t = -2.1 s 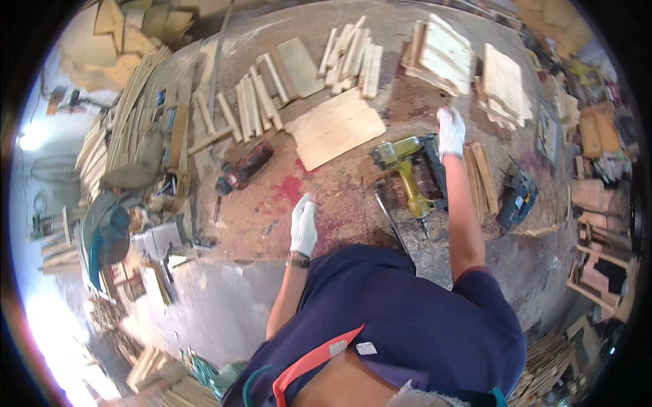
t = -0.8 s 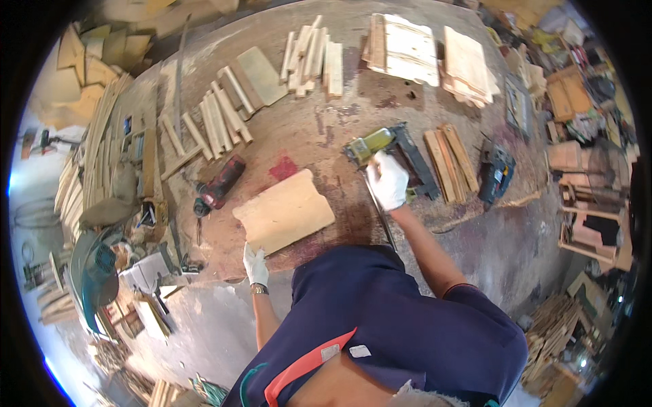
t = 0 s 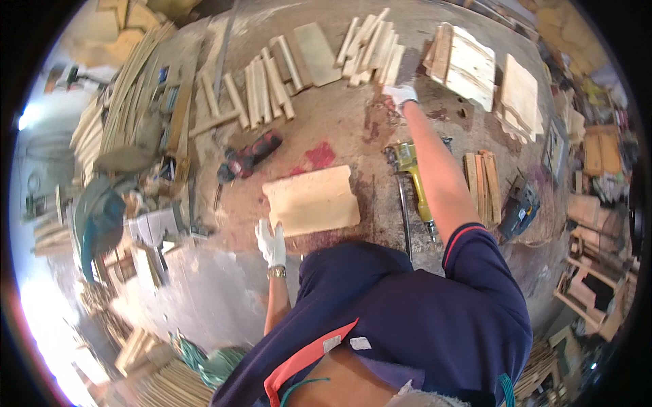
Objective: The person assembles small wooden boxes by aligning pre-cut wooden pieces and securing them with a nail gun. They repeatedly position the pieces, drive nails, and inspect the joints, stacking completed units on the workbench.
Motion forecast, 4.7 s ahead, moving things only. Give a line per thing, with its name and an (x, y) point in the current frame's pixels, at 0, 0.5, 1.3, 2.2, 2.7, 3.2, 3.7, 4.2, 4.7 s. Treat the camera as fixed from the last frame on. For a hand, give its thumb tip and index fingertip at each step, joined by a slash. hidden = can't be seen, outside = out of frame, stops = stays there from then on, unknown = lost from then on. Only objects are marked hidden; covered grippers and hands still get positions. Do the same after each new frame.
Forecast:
pale wooden strip: (394, 66) (318, 216) (320, 230) (321, 215) (314, 197) (312, 198) (312, 203) (311, 198) (311, 197)
left hand: (279, 226)/(268, 222) (283, 231)/(276, 227) (292, 226)/(286, 220) (288, 219)/(285, 212) (284, 216)/(281, 210) (290, 218)/(282, 210) (286, 211)/(279, 213) (275, 212)/(276, 213) (289, 218)/(286, 215)
right hand: (381, 87)/(385, 91) (355, 211)/(355, 206) (358, 171)/(358, 166) (364, 196)/(360, 199) (354, 178)/(358, 174) (354, 185)/(357, 180) (350, 191)/(357, 187) (357, 179)/(357, 178) (354, 182)/(355, 182)

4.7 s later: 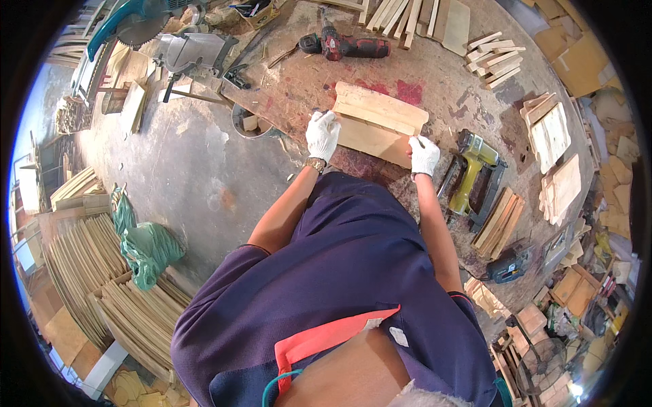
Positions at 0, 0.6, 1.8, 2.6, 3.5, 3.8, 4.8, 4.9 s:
left hand: (335, 124)/(334, 119) (332, 122)/(327, 112) (335, 124)/(332, 116) (324, 117)/(321, 119) (331, 113)/(325, 106) (331, 112)/(328, 106) (332, 113)/(326, 107) (329, 109)/(322, 106)
right hand: (412, 137)/(411, 138) (421, 141)/(419, 136) (412, 137)/(412, 134) (420, 147)/(420, 144) (412, 142)/(417, 139) stops

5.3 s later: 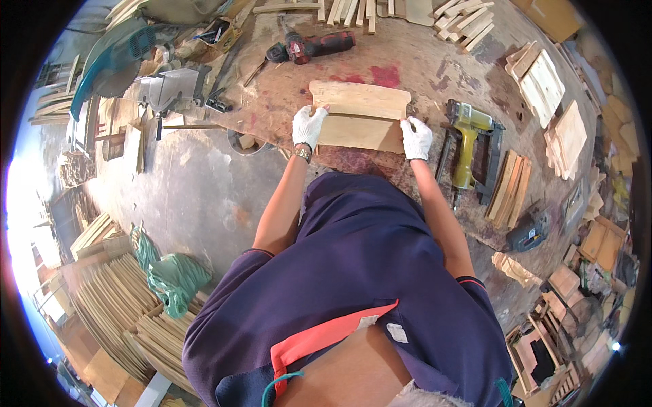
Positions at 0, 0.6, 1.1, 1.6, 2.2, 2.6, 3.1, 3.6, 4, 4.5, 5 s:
pale wooden strip: (359, 110) (360, 114) (363, 114) (362, 112) (362, 112) (361, 112) (353, 110) (352, 112) (379, 101) stops
yellow-green nail gun: (472, 140) (471, 141) (482, 146) (440, 138) (422, 132) (416, 130) (399, 126) (396, 125) (475, 132) (458, 140) (458, 140)
left hand: (324, 106)/(320, 115) (327, 111)/(315, 120) (330, 110)/(315, 121) (334, 109)/(318, 120) (335, 110)/(320, 120) (336, 109)/(321, 120) (327, 130)/(314, 103) (327, 130)/(308, 102) (329, 124)/(313, 115) (321, 119)/(303, 105) (315, 124)/(300, 111)
right hand: (402, 120)/(405, 120) (456, 145)/(479, 140) (466, 148)/(469, 154) (427, 146)/(425, 143) (410, 144)/(408, 140) (403, 144)/(405, 140) (388, 143)/(391, 138) (387, 139)/(389, 135) (468, 136)/(483, 128) (467, 147)/(482, 147) (510, 208)/(515, 213)

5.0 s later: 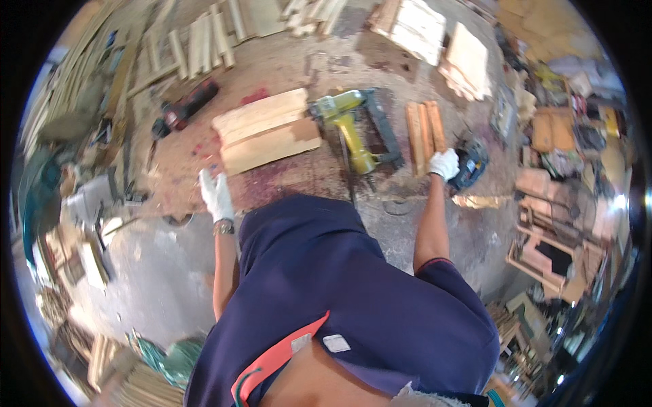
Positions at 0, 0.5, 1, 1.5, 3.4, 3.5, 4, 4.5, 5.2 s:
brown wooden slat: (437, 129) (278, 154) (272, 150) (277, 139) (274, 157) stops
left hand: (220, 174)/(204, 169) (232, 170)/(226, 164) (230, 168)/(229, 164) (245, 182)/(237, 176) (235, 175)/(231, 175) stops
right hand: (439, 153)/(446, 155) (317, 149)/(311, 148) (317, 133)/(316, 125) (325, 131)/(323, 126) (319, 142)/(322, 142) stops

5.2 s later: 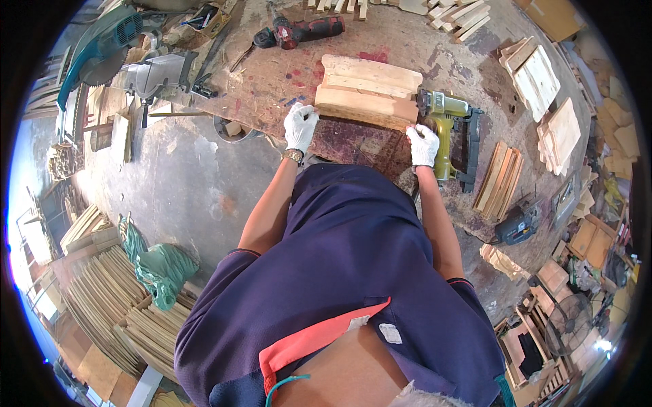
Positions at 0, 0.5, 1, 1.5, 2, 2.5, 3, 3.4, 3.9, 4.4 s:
notched wooden panel: (369, 91) (369, 91) (369, 91) (369, 91) (369, 91) (369, 91) (369, 91) (369, 91) (369, 91) (351, 81)
yellow-green nail gun: (447, 129) (447, 129) (447, 129) (448, 126) (460, 156) (444, 157) (441, 154) (427, 151) (412, 143) (438, 150)
brown wooden slat: (364, 116) (363, 115) (364, 115) (366, 115) (368, 115) (367, 113) (367, 113) (363, 112) (358, 111) (351, 112)
left hand: (316, 112)/(313, 111) (328, 105)/(309, 111) (330, 107)/(321, 109) (332, 107)/(319, 110) (338, 108)/(322, 109) (338, 107)/(321, 108) (340, 106)/(322, 107) (343, 107)/(321, 109) (338, 103)/(322, 101) (331, 98)/(315, 88)
right hand: (408, 127)/(409, 128) (406, 124)/(411, 127) (407, 124)/(411, 127) (432, 131)/(462, 119) (446, 159)/(446, 156) (427, 161)/(430, 161) (425, 159)/(427, 161) (414, 156)/(413, 153) (399, 151)/(399, 138) (425, 155)/(427, 152)

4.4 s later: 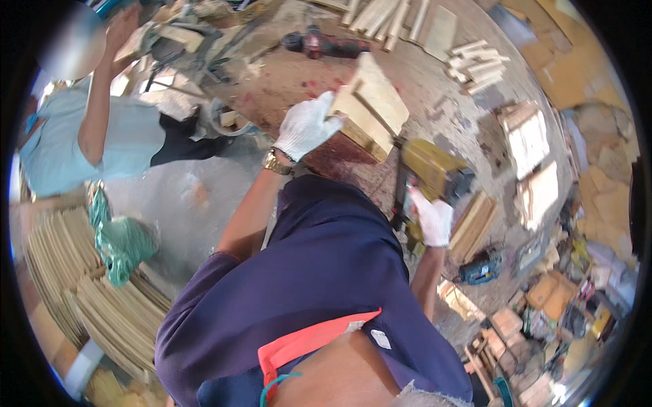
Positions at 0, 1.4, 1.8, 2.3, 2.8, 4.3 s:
notched wooden panel: (369, 107) (352, 115) (370, 116) stops
pale wooden strip: (378, 106) (351, 117) (368, 119) stops
yellow-green nail gun: (428, 187) (453, 186) (450, 186) (450, 188) (455, 184) (455, 184)
brown wooden slat: (360, 135) (361, 92) (381, 98) stops
thin pale wooden stick: hidden (400, 15) (400, 15) (400, 13) (388, 128) (353, 138)
left hand: (343, 117)/(330, 103) (316, 114)/(305, 110) (345, 75)/(337, 72) (390, 38)/(381, 32) (342, 113)/(349, 109) (315, 123)/(317, 113)
right hand: (414, 189)/(416, 187) (437, 182)/(462, 181) (436, 183)/(462, 182) (435, 185)/(462, 186) (407, 160)/(429, 147) (383, 163)/(389, 155)

